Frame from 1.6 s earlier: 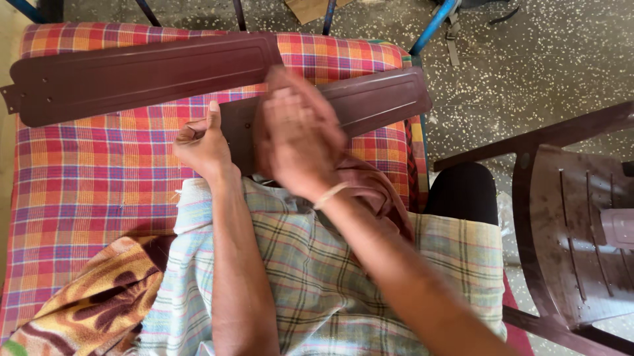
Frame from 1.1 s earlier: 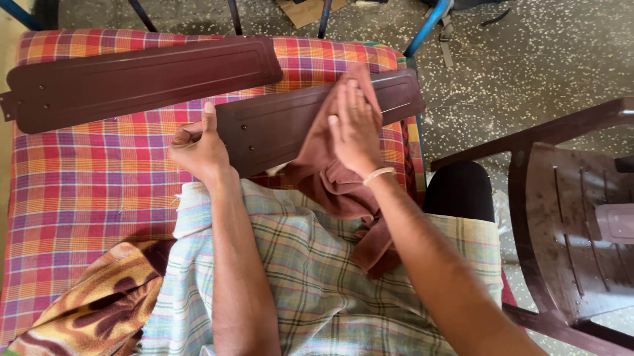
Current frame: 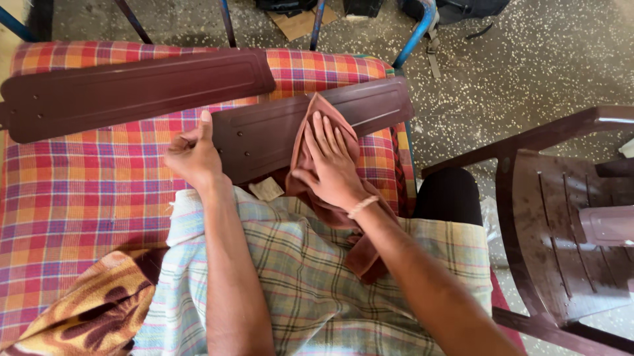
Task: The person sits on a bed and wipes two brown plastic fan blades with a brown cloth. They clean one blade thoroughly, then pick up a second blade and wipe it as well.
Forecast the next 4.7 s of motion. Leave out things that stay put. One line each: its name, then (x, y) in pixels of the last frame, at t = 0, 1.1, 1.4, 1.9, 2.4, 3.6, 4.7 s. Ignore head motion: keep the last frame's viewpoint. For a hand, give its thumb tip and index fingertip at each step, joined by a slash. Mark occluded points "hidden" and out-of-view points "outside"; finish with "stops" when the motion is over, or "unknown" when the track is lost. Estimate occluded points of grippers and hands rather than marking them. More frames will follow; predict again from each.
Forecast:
brown fan blade: (302, 125) (226, 115) (218, 120) (216, 119) (221, 120) (221, 123) (224, 123)
brown cloth: (327, 178) (336, 177) (329, 195) (318, 189) (335, 194) (339, 187) (319, 180)
left hand: (204, 113)/(206, 134) (187, 124)/(171, 114) (172, 129)/(154, 128) (174, 124)/(161, 117) (178, 123)/(163, 115) (178, 129)/(168, 120) (181, 126)/(171, 119)
right hand: (299, 166)/(312, 123) (282, 156)/(272, 127) (245, 182)/(223, 154) (232, 164)/(226, 138) (268, 167)/(268, 153) (261, 158)/(255, 137) (308, 130)/(299, 84)

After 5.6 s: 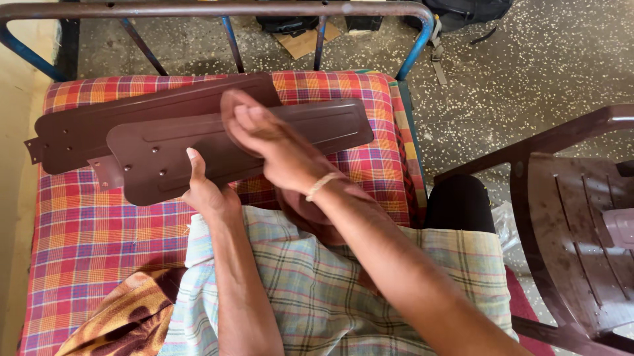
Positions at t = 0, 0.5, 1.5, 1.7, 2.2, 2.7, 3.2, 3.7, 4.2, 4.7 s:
brown fan blade: (234, 144) (235, 147) (231, 149) (231, 149) (233, 146) (235, 146) (237, 147) (236, 131) (224, 133) (232, 137)
brown cloth: (312, 203) (321, 202) (349, 193) (346, 197) (349, 192) (345, 198) (355, 194) (348, 198) (354, 205) (358, 208)
left hand: (193, 151)/(186, 144) (194, 152)/(184, 145) (195, 154)/(187, 147) (193, 153)/(185, 147) (196, 152)/(187, 145) (197, 153)/(185, 148) (196, 148)/(189, 144) (254, 137)/(225, 130) (243, 135)/(223, 128) (243, 138)/(219, 133)
right hand: (272, 152)/(235, 123) (295, 149)/(276, 124) (354, 136)/(355, 99) (344, 136)/(347, 107) (352, 130)/(357, 98) (335, 149)/(302, 120) (358, 151)/(342, 118) (331, 156)/(304, 129) (367, 176)/(357, 154) (389, 179)/(372, 172)

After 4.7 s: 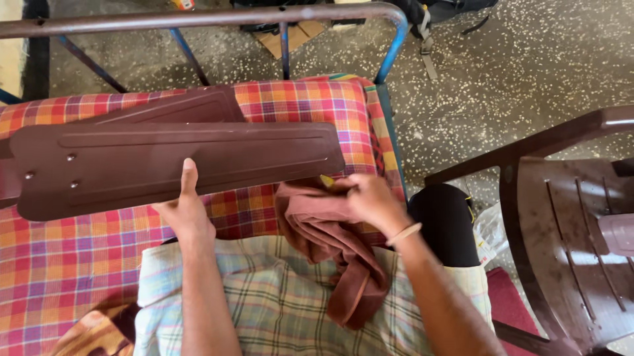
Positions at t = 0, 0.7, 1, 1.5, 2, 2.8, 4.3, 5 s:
brown fan blade: (176, 164) (187, 163) (180, 160) (215, 196) (210, 211) (250, 178) (222, 187) (237, 180)
brown cloth: (327, 227) (335, 221) (359, 223) (329, 245) (336, 239) (319, 240) (333, 227) (342, 225)
left hand: (188, 166)/(163, 161) (194, 166)/(170, 163) (183, 165)/(163, 158) (139, 205)/(157, 195) (215, 187)/(208, 192) (50, 256)/(108, 160) (46, 237)/(106, 159) (248, 211)/(238, 193)
right hand: (358, 195)/(342, 188) (354, 174)/(348, 170) (396, 160)/(386, 166) (353, 168)/(312, 183) (353, 176)/(313, 191) (325, 168)/(319, 162) (361, 158)/(349, 140) (374, 152)/(365, 133)

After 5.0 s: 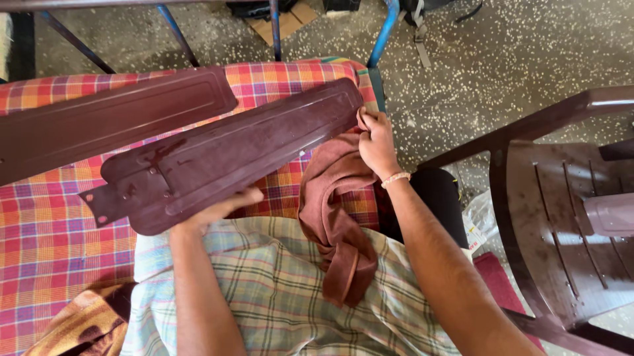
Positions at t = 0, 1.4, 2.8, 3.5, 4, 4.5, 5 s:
brown fan blade: (230, 153) (230, 144) (229, 141) (277, 122) (290, 120) (280, 115) (285, 117)
brown cloth: (335, 203) (319, 206) (311, 210) (316, 217) (309, 208) (279, 202) (286, 211)
left hand: (240, 184)/(231, 167) (254, 150)/(248, 153) (255, 150)/(258, 161) (194, 147)/(163, 150) (208, 152)/(200, 150) (212, 137)/(203, 122) (214, 137)/(212, 119)
right hand: (368, 129)/(359, 110) (325, 133)/(320, 100) (298, 130)/(268, 102) (306, 148)/(287, 125) (292, 134)/(269, 99) (241, 154)/(205, 127) (253, 144)/(227, 120)

